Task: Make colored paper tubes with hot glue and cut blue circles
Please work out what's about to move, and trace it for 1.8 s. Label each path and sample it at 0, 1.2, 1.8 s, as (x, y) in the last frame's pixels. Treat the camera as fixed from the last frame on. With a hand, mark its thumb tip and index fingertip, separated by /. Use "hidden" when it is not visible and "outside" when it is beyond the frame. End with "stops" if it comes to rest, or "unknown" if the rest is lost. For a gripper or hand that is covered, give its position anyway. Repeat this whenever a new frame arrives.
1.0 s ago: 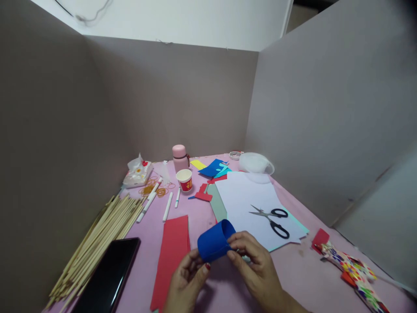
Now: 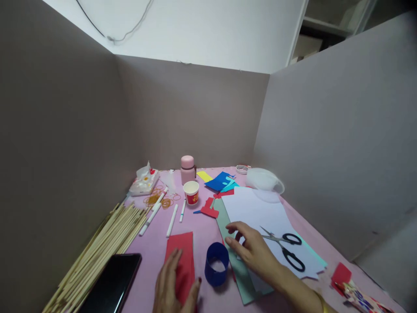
red paper strip: (182, 265) (174, 296) (169, 300)
left hand: (186, 273)/(176, 250) (162, 269)/(166, 276) (156, 269)/(164, 267)
right hand: (227, 237)/(224, 231) (229, 280)/(220, 281) (223, 286)/(216, 268)

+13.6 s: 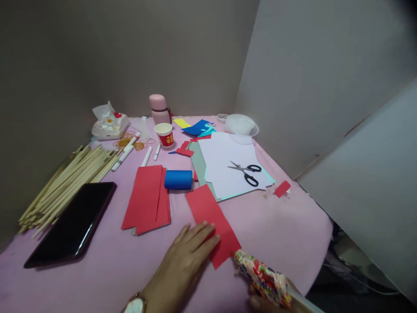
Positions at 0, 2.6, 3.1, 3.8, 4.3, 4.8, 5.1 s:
floral hot glue gun: hidden (245, 267) (245, 265) (258, 257) (260, 252) (268, 261) (276, 267)
left hand: (203, 254)/(219, 243) (212, 257)/(218, 248) (212, 257)/(218, 247) (211, 255)/(218, 247) (208, 253)/(218, 245) stops

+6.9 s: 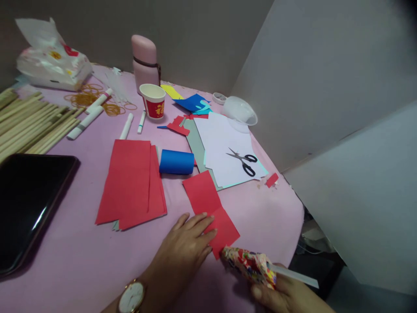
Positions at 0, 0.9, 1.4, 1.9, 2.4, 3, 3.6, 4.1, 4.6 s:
floral hot glue gun: (251, 265) (252, 260) (253, 255) (263, 245) (253, 255) (262, 247) (250, 257) (264, 242) (273, 248)
right hand: (247, 289)/(236, 288) (250, 283)/(242, 290) (250, 276)/(242, 280) (258, 259)/(266, 280) (249, 276)/(242, 279) (258, 262)/(267, 282) (247, 281)/(234, 276) (266, 249)/(269, 284) (288, 240)/(285, 287)

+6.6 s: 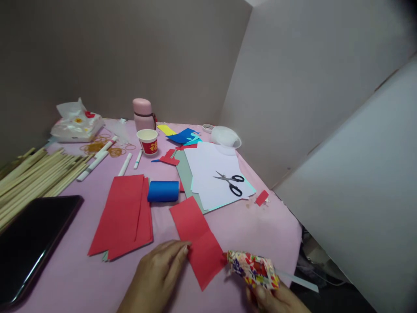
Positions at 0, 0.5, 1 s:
left hand: (190, 253)/(197, 250) (190, 261)/(201, 254) (188, 260)/(199, 253)

